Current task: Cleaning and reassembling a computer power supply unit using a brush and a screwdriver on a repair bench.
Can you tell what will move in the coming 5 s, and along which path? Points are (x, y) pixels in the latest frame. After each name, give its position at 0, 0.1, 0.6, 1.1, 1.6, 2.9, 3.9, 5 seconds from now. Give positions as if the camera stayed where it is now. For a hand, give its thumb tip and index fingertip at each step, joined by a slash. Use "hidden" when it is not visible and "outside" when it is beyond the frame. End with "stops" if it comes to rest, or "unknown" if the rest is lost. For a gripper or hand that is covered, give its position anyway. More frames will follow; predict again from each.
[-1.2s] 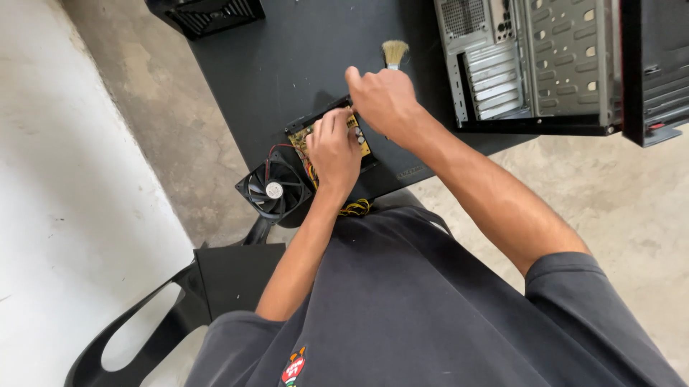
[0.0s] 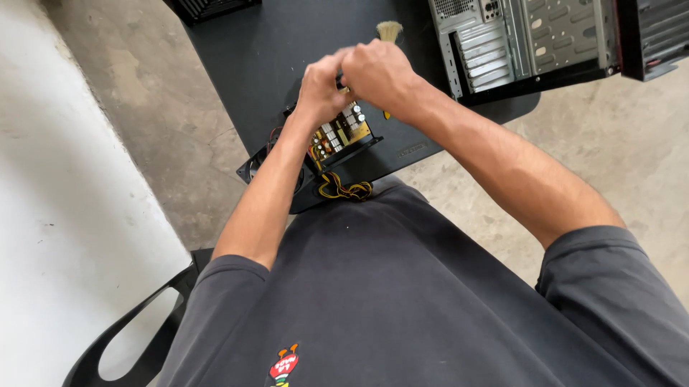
yellow-handled screwdriver: (341, 81) (344, 80) (341, 77) (343, 69) (343, 78) hidden (456, 97) (446, 135)
left hand: (358, 90)/(360, 48) (355, 85)/(361, 71) (352, 83)/(357, 72) (364, 85)/(357, 51) (352, 87)/(356, 25) (336, 79)/(365, 48) (390, 61)/(395, 60) (395, 115)/(399, 106)
right hand: (347, 79)/(360, 71) (359, 78)/(366, 77) (361, 71)/(360, 70) (354, 87)/(360, 59) (349, 82)/(368, 82) (355, 68)/(370, 62) (467, 106)/(471, 95) (463, 135)/(458, 137)

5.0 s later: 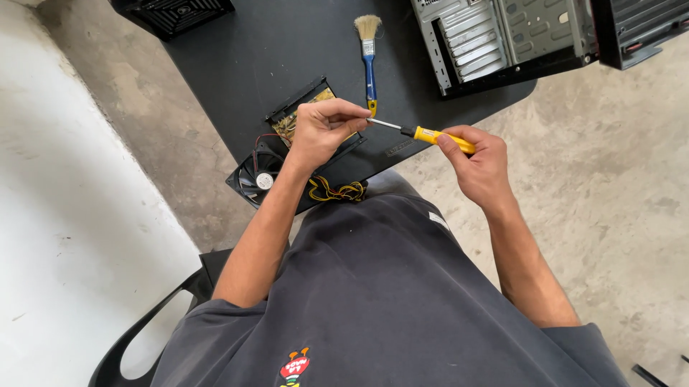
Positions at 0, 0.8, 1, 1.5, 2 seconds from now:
yellow-handled screwdriver: (422, 134) (403, 132) (395, 132) (379, 131) (359, 128)
left hand: (366, 118)/(369, 109) (368, 121)/(367, 122) (357, 120)/(361, 125) (346, 129)/(353, 136) (358, 131)/(361, 122)
right hand: (440, 133)/(434, 136) (414, 131)/(414, 132) (404, 131)/(408, 131) (383, 129)/(392, 128) (364, 125)/(378, 123)

